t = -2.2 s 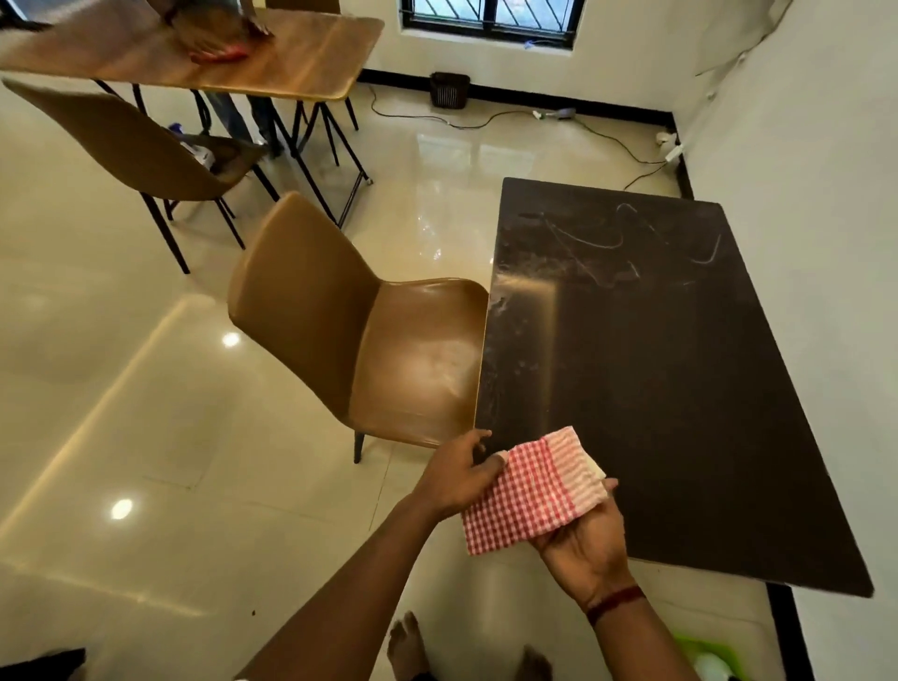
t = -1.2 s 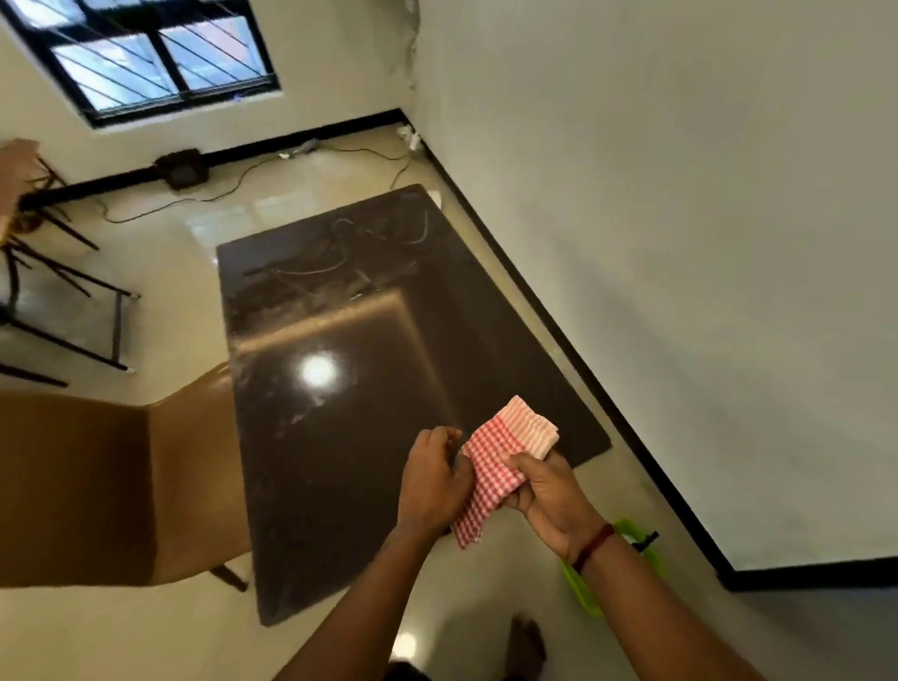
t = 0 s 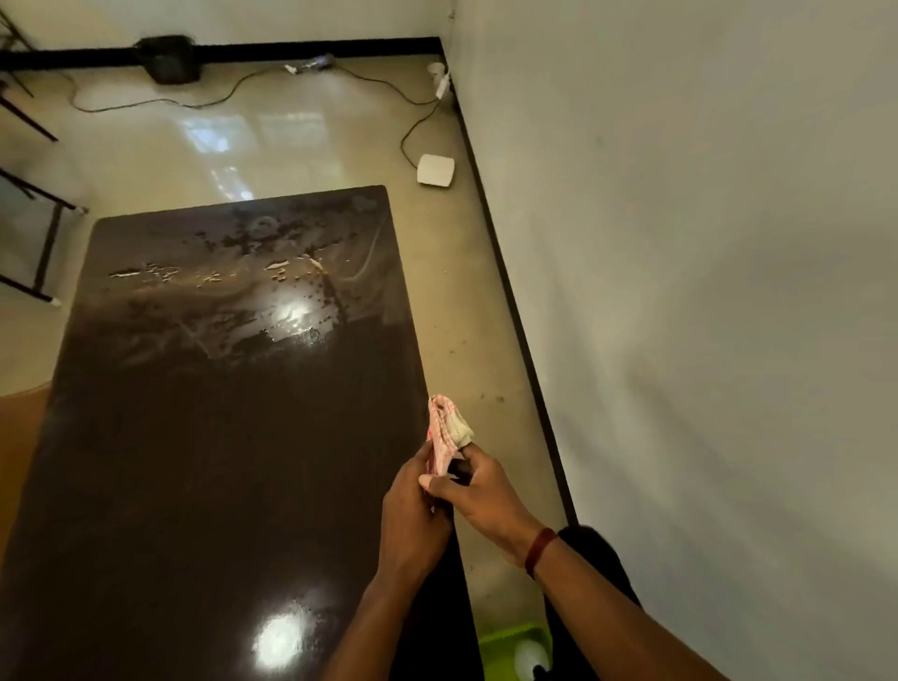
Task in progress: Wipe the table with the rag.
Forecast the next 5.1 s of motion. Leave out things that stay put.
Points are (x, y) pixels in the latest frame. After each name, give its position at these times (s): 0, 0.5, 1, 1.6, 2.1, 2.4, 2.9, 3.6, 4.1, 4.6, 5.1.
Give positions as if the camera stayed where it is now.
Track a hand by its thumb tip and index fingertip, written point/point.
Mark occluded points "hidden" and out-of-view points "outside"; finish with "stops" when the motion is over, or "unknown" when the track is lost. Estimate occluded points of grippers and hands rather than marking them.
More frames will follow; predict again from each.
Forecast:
red and white checkered rag: (446, 433) (440, 343) (417, 267) (332, 222) (301, 165) (275, 138) (236, 152) (47, 198) (108, 298) (121, 317) (119, 313)
left hand: (446, 484)/(435, 436) (450, 385)/(429, 343) (444, 310)/(424, 261) (348, 233)/(329, 217) (315, 165)/(299, 167) (295, 139)/(276, 138) (235, 110)/(225, 149) (211, 225)/(225, 258) (225, 266)/(249, 300) (229, 261)/(251, 301) (228, 256)/(251, 300)
right hand: (422, 478)/(431, 439) (446, 377)/(428, 347) (425, 298)/(405, 281) (344, 204)/(324, 206) (337, 165)/(298, 157) (311, 131)/(271, 128) (269, 152)/(221, 162) (47, 190)/(49, 210) (141, 287)/(128, 316) (150, 305)/(152, 323) (145, 294)/(152, 336)

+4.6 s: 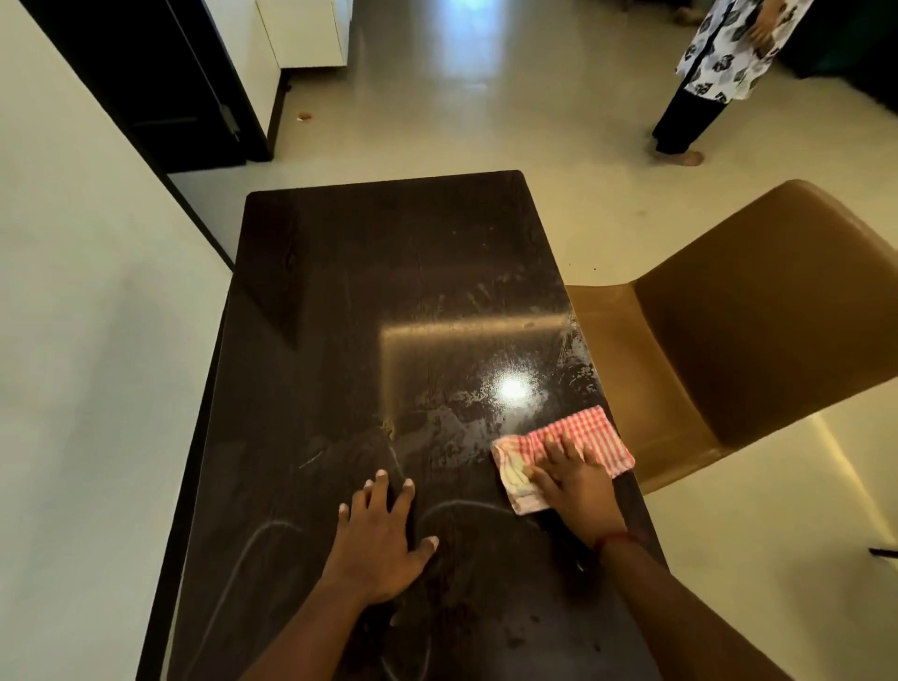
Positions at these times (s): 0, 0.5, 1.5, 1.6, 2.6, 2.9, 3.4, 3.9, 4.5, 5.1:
red and white checkered rag: (563, 455) (555, 446) (503, 446) (517, 474) (421, 454) (458, 431) (414, 440) (344, 443) (278, 427) (233, 493)
left hand: (437, 535)/(409, 476) (440, 548)/(409, 478) (427, 542)/(408, 476) (430, 538)/(409, 476) (251, 575)/(197, 537) (259, 594)/(205, 541) (273, 623)/(204, 541) (277, 616)/(208, 538) (275, 617)/(205, 539) (266, 621)/(208, 554)
right hand: (533, 470)/(535, 460) (525, 462)/(522, 434) (471, 466)/(473, 439) (489, 504)/(486, 475) (391, 478)/(390, 446) (424, 448)/(431, 413) (384, 465)/(387, 429) (315, 471)/(317, 436) (241, 452)/(244, 418) (215, 537)/(205, 504)

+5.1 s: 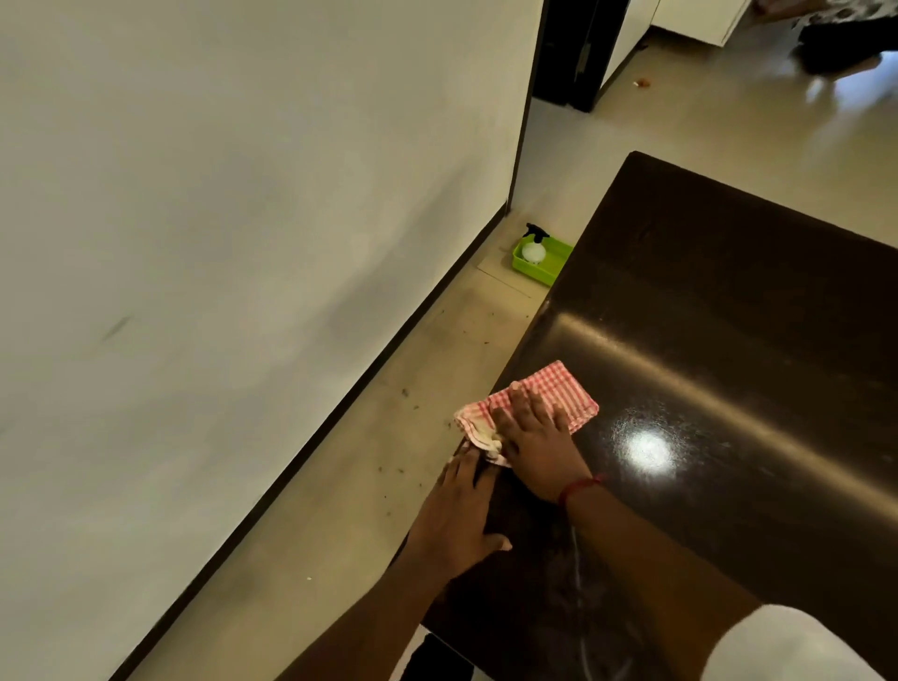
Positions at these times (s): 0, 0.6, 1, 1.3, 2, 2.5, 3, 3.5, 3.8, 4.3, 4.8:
red and white checkered rag: (528, 411) (531, 446) (495, 474) (495, 488) (580, 475) (630, 493) (675, 534) (685, 571) (726, 585) (836, 645) outside
left hand: (517, 533)/(496, 447) (489, 598)/(400, 525) (482, 596)/(393, 544) (480, 594)/(407, 543) (484, 589)/(438, 509) (544, 603)/(491, 531) (544, 602)/(497, 532) (543, 603)/(498, 534) (577, 632)/(544, 552) (583, 639)/(564, 559) (580, 641)/(562, 560)
right hand: (502, 437)/(497, 402) (509, 466)/(501, 429) (480, 498)/(468, 459) (468, 513)/(462, 469) (558, 498)/(549, 462) (598, 508)/(598, 471) (632, 537)/(641, 501) (639, 570)/(649, 532) (696, 601)/(691, 559) (790, 645)/(792, 603) outside/(848, 673)

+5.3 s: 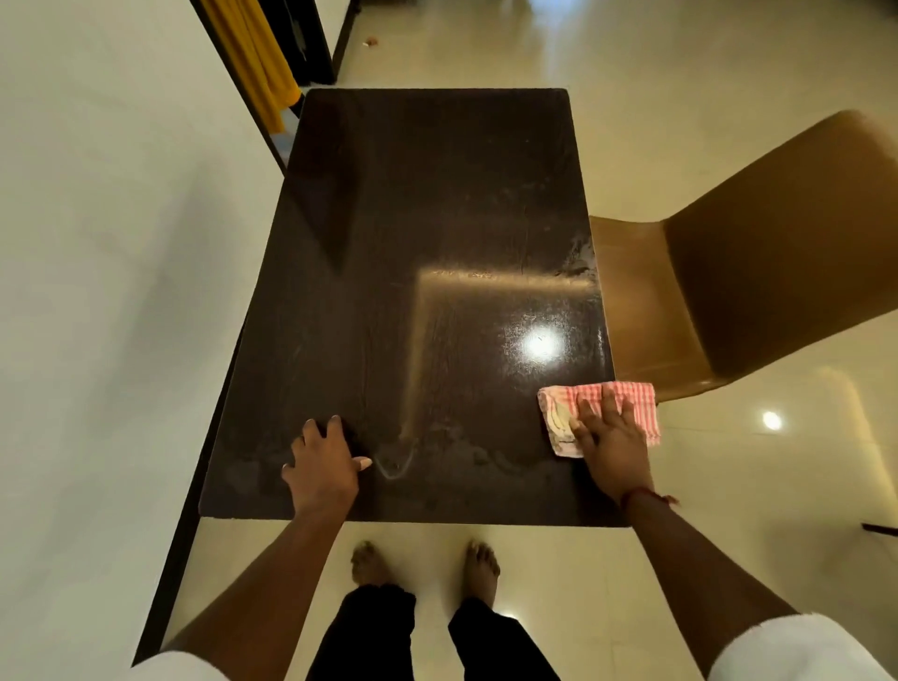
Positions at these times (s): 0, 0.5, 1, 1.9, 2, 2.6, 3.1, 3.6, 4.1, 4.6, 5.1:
red and white checkered rag: (599, 417) (601, 457) (589, 484) (466, 479) (490, 466) (437, 443) (376, 444) (348, 434) (259, 440) (237, 442) (321, 481)
left hand: (365, 458)/(333, 419) (361, 460)/(323, 422) (336, 482)/(324, 430) (323, 475)/(325, 426) (313, 476)/(318, 426) (267, 483)/(243, 442) (247, 503)/(237, 449) (208, 518)/(193, 465) (191, 508)/(158, 456) (169, 526)/(144, 474) (239, 495)/(218, 449)
right hand: (577, 427)/(580, 403) (575, 465)/(584, 438) (556, 491)/(569, 463) (437, 506)/(446, 473) (459, 483)/(471, 453) (402, 455)/(415, 424) (341, 464)/(352, 430) (314, 458)/(322, 424) (231, 479)/(228, 436) (210, 475)/(211, 436) (295, 518)/(294, 481)

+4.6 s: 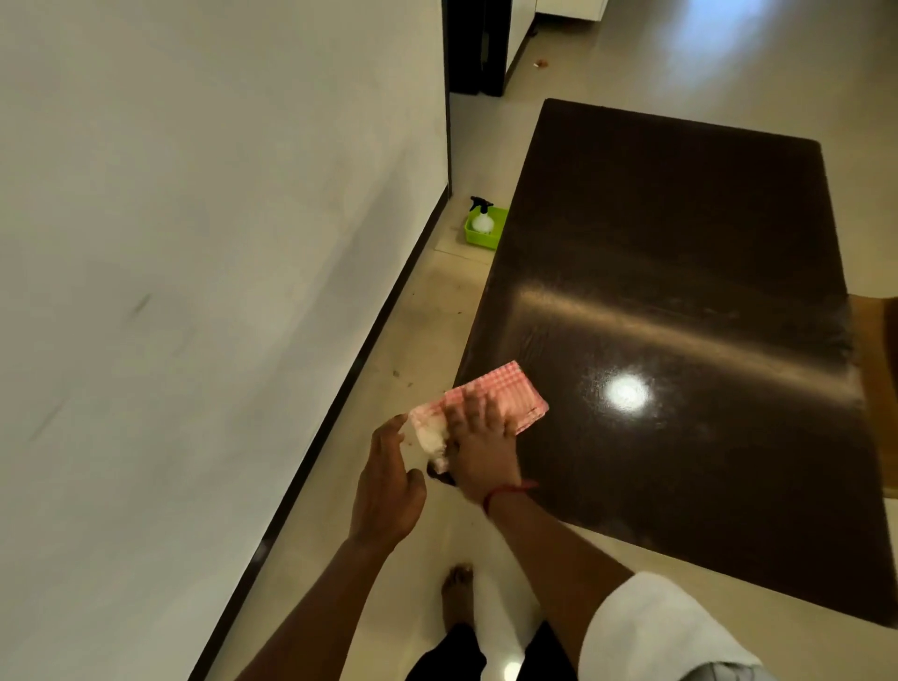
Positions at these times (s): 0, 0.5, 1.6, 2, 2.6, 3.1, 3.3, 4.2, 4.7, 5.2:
red and white checkered rag: (474, 413) (554, 474) outside outside (884, 548) (819, 498) (803, 489) (552, 442) (443, 342) (430, 237)
left hand: (414, 475)/(405, 420) (482, 465)/(474, 416) (711, 532)/(697, 455) (724, 514)/(712, 431) (808, 522)/(786, 443) (818, 537)/(750, 453) (831, 559)/(745, 452) (541, 492)/(518, 432) (420, 339)/(423, 314) (416, 226)/(420, 208)
right hand: (447, 437)/(448, 400) (529, 504)/(522, 466) outside outside outside/(897, 510) outside/(836, 468) (831, 497)/(782, 471) (564, 449)/(553, 428) (458, 340)/(451, 326) (430, 244)/(448, 230)

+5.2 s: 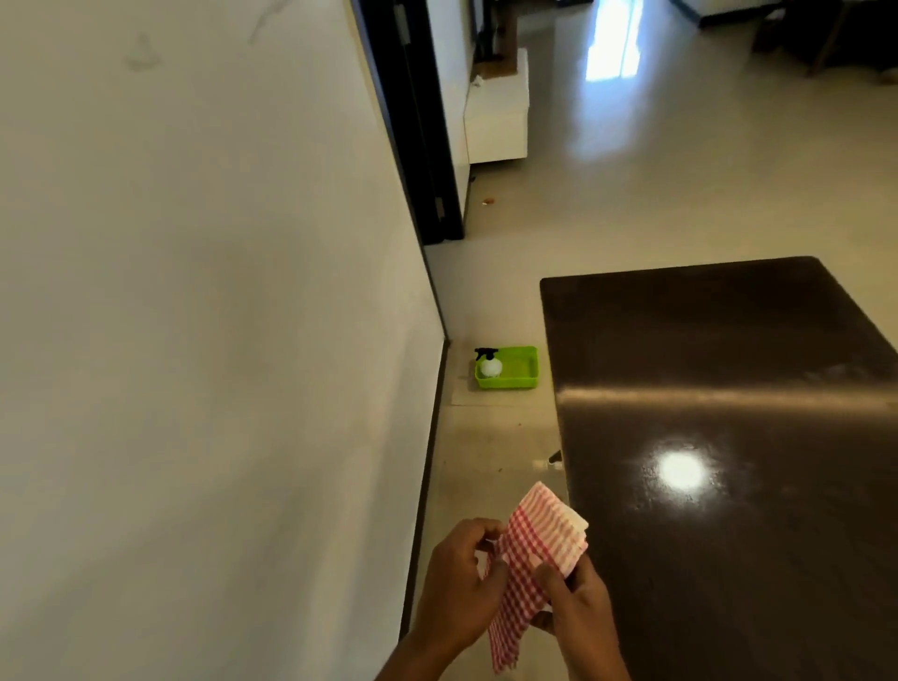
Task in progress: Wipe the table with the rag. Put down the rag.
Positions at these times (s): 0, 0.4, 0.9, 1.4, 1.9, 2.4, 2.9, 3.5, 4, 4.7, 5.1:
red and white checkered rag: (533, 559) (510, 464) (524, 330) (544, 274) (523, 239) (508, 176) (485, 154) (484, 174) (541, 225) (552, 309) (543, 342)
left hand: (514, 552)/(511, 527) (502, 444)/(504, 434) (526, 313)/(538, 309) (543, 268)/(554, 262) (506, 221)/(515, 225) (494, 161)/(502, 158) (465, 158)/(468, 153) (455, 190)/(470, 183) (527, 234)/(519, 238) (559, 307)/(554, 311) (548, 353)/(546, 358)
right hand: (536, 568)/(543, 531) (501, 474)/(522, 438) (529, 335)/(535, 312) (539, 275)/(542, 264) (544, 241)/(543, 229) (532, 168)/(529, 163) (494, 137)/(491, 138) (502, 159)/(493, 161) (573, 210)/(569, 216) (551, 303)/(547, 306) (541, 328)/(536, 332)

